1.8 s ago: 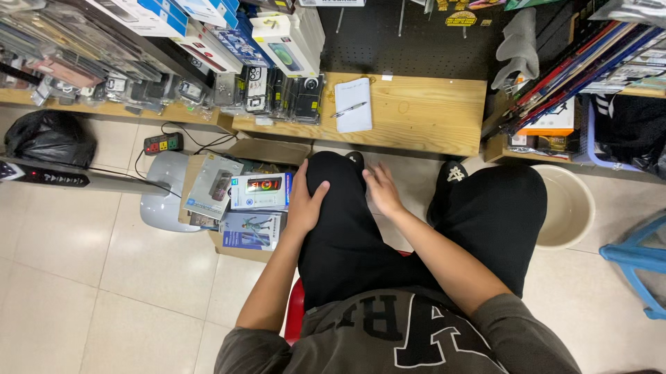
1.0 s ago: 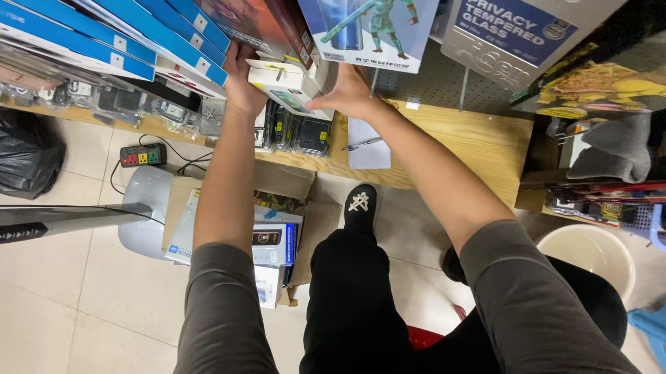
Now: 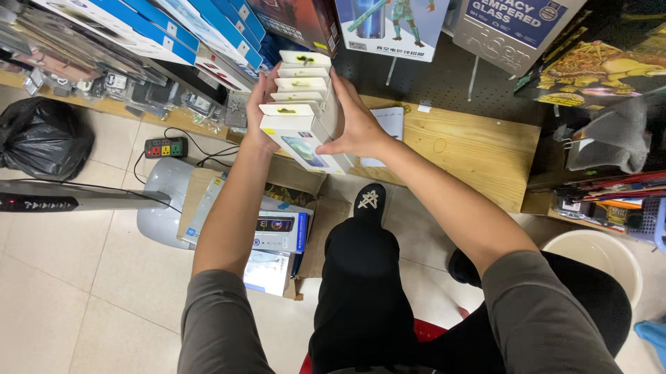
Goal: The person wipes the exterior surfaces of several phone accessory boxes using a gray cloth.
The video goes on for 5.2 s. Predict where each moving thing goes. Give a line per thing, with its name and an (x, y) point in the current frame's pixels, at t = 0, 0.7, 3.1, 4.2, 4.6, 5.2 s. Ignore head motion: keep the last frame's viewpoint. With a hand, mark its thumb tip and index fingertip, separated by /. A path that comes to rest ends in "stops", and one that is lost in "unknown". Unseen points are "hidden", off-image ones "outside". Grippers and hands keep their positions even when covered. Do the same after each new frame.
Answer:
white screen protector box with green phone picture: (300, 143) (402, 180) (593, 192) stops
stack of white screen protector boxes: (307, 81) (437, 148) (594, 250) stops
gray cloth: (612, 137) (612, 137) (612, 137) (509, 216) (482, 207) (605, 187)
left hand: (264, 78)/(291, 65) (369, 114)/(390, 125) (489, 213)/(485, 184) (482, 203)/(478, 198) (465, 174)/(459, 170) (485, 200)/(472, 191)
right hand: (316, 157)/(333, 72) (402, 178)/(422, 125) (523, 195)/(519, 186) (534, 199)/(536, 194) (506, 199)/(499, 187) (644, 185)/(610, 182)

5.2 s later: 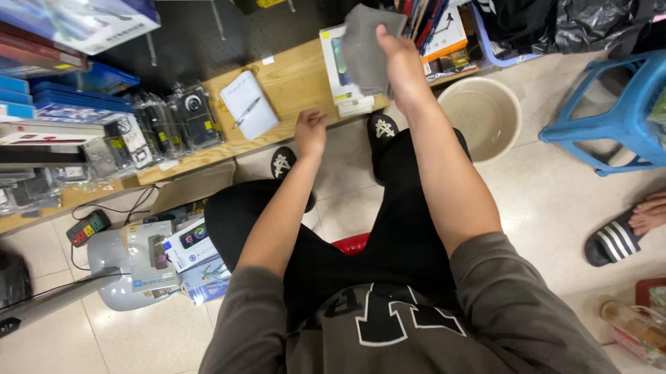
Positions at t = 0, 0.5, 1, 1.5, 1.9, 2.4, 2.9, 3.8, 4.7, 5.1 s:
white screen protector box with green phone picture: (337, 62) (353, 46) (347, 62) (320, 193) (296, 199) (257, 178) (209, 302) (216, 311) outside outside
gray cloth: (368, 47) (384, 36) (378, 36) (357, 100) (342, 108) (293, 196) (376, 178) (317, 269) (348, 264) (334, 321)
left hand: (329, 111)/(318, 110) (375, 85)/(325, 51) (360, 127)/(307, 86) (293, 156)/(316, 149) (288, 157)/(321, 148) (250, 163)/(285, 139) (218, 205)/(247, 158) (232, 224)/(246, 181) (330, 321)/(322, 271) (320, 314)/(319, 269)
right hand: (376, 30)/(377, 40) (383, 27)/(378, 53) (371, 32)/(367, 60) (350, 109)/(339, 117) (336, 144)/(325, 130) (299, 244)/(276, 210) (395, 184)/(387, 168) (343, 294)/(314, 271) (373, 296)/(338, 255) (365, 338)/(326, 298)

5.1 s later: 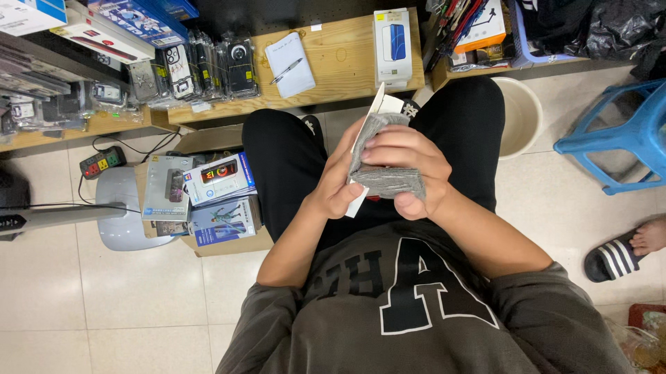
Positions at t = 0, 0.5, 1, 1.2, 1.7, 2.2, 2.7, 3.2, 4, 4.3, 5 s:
white screen protector box with green phone picture: (366, 151) (369, 158) (372, 162) (365, 177) (350, 182) (367, 172) (355, 198) (355, 151) (365, 158) (364, 167) (358, 177)
gray cloth: (383, 166) (428, 108) (403, 122) (389, 151) (372, 151) (436, 107) (381, 152) (434, 135) (434, 102) (387, 157) (391, 136)
left hand: (357, 190)/(369, 138) (356, 184)/(369, 129) (362, 200)/(372, 141) (361, 197)/(369, 142) (355, 194)/(362, 141) (349, 186)/(364, 135) (336, 197)/(359, 153) (349, 182)/(353, 123) (366, 194)/(362, 138) (370, 199)/(364, 147) (361, 198)/(361, 138)
right hand: (404, 196)/(371, 163) (465, 105)/(436, 117) (412, 142)/(390, 132) (399, 169)/(376, 156) (389, 175)/(367, 156) (463, 98)/(436, 112) (402, 180)/(369, 159) (446, 158)/(407, 137) (455, 115)/(439, 129) (407, 182)/(380, 158) (405, 147)/(379, 133)

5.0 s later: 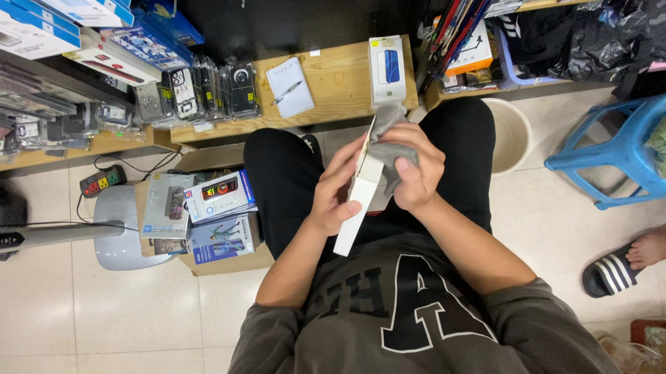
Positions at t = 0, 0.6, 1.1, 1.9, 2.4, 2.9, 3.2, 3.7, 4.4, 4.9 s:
white screen protector box with green phone picture: (360, 189) (360, 202) (317, 143) (324, 128) (349, 145) (299, 126) (312, 128) (299, 133) (349, 151) (325, 149)
gray cloth: (390, 151) (358, 123) (341, 183) (345, 192) (415, 113) (354, 187) (409, 148) (366, 163) (389, 127) (346, 179)
left hand: (363, 210)/(363, 153) (341, 177)/(353, 143) (280, 145)/(315, 124) (301, 148)/(332, 132) (333, 154)/(326, 126) (285, 133)/(294, 119) (307, 146)/(290, 124) (297, 162)/(267, 136) (336, 164)/(335, 124) (320, 156)/(320, 129)
right hand: (403, 161)/(379, 149) (351, 193)/(340, 138) (333, 232)/(314, 210) (341, 238)/(317, 194) (413, 129)/(400, 86) (365, 213)/(345, 175) (421, 147)/(404, 128) (361, 169)/(348, 148) (397, 150)/(393, 110) (345, 226)/(330, 180)

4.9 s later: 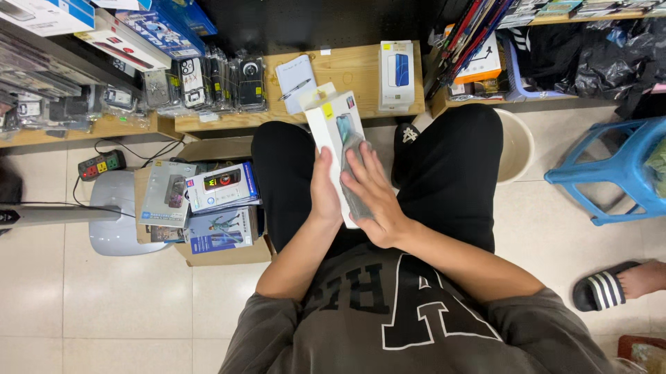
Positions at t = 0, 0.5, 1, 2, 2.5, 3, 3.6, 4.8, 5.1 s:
white screen protector box with green phone picture: (338, 145) (348, 145) (322, 118) (354, 134) (350, 120) (296, 135) (304, 150) (302, 173) (292, 168)
gray cloth: (359, 177) (399, 136) (341, 166) (375, 148) (372, 166) (379, 187) (360, 158) (389, 174) (384, 192)
left hand: (333, 152)/(334, 126) (364, 148)/(328, 114) (325, 139)/(303, 111) (389, 171)/(334, 116) (364, 178)/(326, 107) (250, 124)/(265, 116) (256, 143)/(290, 133) (254, 225)/(263, 146) (245, 222)/(255, 141)
right hand: (354, 223)/(343, 176) (396, 152)/(383, 120) (352, 214)/(330, 167) (398, 209)/(367, 148) (387, 224)/(362, 166) (402, 208)/(374, 185) (346, 206)/(345, 166) (394, 182)/(367, 178) (392, 192)/(370, 187)

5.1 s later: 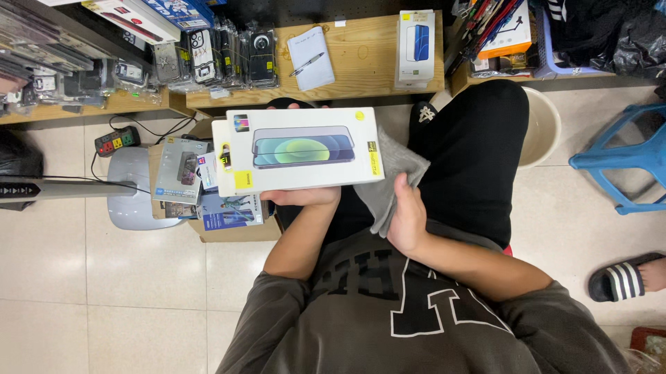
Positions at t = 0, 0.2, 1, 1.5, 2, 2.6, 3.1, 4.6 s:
white screen protector box with green phone picture: (300, 149) (327, 154) (360, 105) (390, 150) (358, 110) (398, 150) (375, 78) (394, 43)
gray cloth: (395, 175) (411, 129) (361, 158) (451, 59) (366, 166) (454, 63) (378, 8) (424, 14)
left hand: (252, 203)/(262, 119) (269, 196)/(299, 112) (319, 127)/(369, 108) (359, 131)/(408, 129) (324, 115)/(368, 102) (375, 135)/(401, 114) (368, 29)/(368, 6) (407, 86)/(381, 17)
right hand: (403, 174)/(381, 169) (412, 147)/(395, 148) (358, 215)/(336, 175) (466, 75)/(465, 78) (356, 206)/(340, 176) (461, 71)/(455, 75) (384, 55)/(376, 4) (435, 21)/outside

